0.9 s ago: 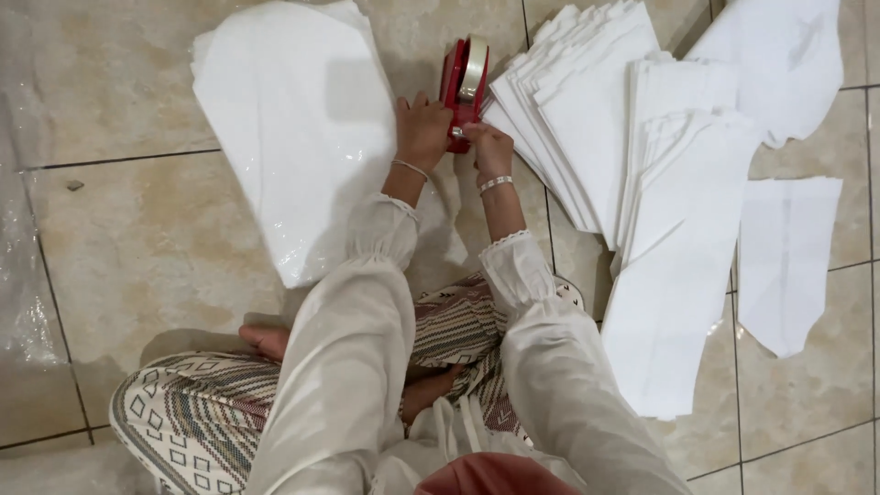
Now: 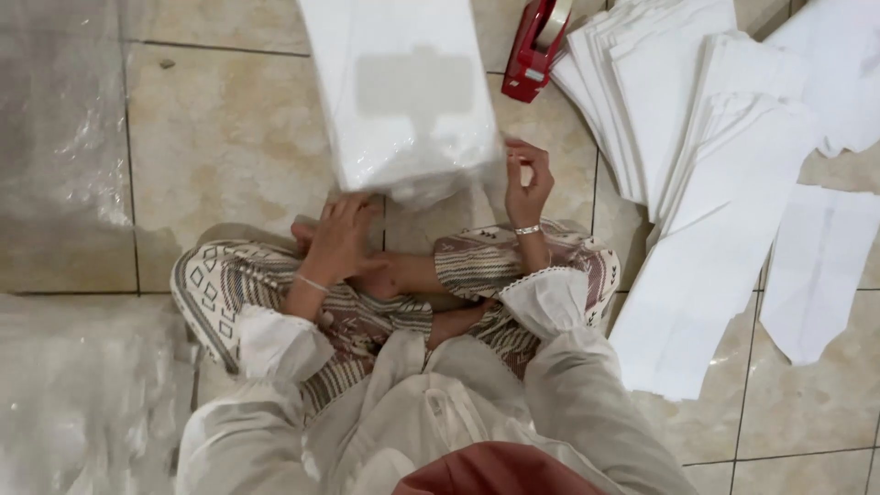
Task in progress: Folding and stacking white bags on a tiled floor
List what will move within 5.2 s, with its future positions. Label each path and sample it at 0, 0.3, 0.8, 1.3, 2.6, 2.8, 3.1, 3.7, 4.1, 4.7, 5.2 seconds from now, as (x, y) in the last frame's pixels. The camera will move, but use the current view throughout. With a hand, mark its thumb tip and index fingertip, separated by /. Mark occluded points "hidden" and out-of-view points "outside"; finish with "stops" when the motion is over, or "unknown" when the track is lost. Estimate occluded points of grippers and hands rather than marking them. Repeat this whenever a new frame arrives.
plastic-wrapped stack of white bags: (399, 69) (399, 76) (397, 81) (383, 55) (387, 34) (391, 38) (388, 46) (387, 49) (379, 53) (375, 47) (384, 51)
left hand: (395, 255)/(381, 208) (362, 220)/(358, 220) (377, 259)/(368, 206) (310, 171)/(322, 181) (316, 115)/(307, 119) (340, 136)/(333, 142) (341, 137)/(336, 143) (333, 134)/(331, 144) (334, 134)/(334, 144) (337, 135)/(332, 144) (319, 102)/(303, 102)
right hand: (512, 155)/(507, 151) (432, 174)/(433, 162) (396, 217)/(395, 210) (376, 174)/(386, 150) (413, 101)/(424, 63) (386, 126)/(391, 102) (338, 153)/(339, 150) (344, 151)/(355, 137) (340, 162)/(340, 140) (358, 150)/(352, 106) (464, 85)/(490, 78)

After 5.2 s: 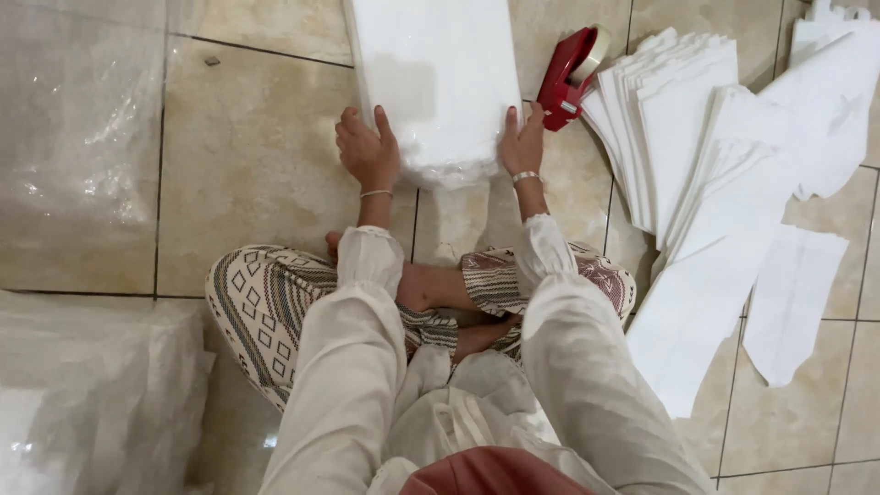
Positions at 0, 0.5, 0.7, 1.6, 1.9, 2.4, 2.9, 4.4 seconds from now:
plastic-wrapped stack of white bags: (433, 69) (435, 57) (437, 66) (435, 62) (435, 62) (435, 62) (447, 85) (440, 86)
left hand: (374, 112)/(355, 111) (385, 109)/(369, 108) (384, 126)/(369, 123) (547, 107)/(547, 104) (549, 107)/(548, 103) (559, 106)/(568, 87) (469, 197)/(461, 176) (441, 181)/(438, 186)
right hand: (512, 109)/(532, 104) (514, 103)/(515, 116) (516, 117)/(516, 131) (570, 99)/(568, 102) (566, 123)/(559, 126) (553, 137)/(548, 138) (499, 205)/(501, 177) (457, 192)/(467, 181)

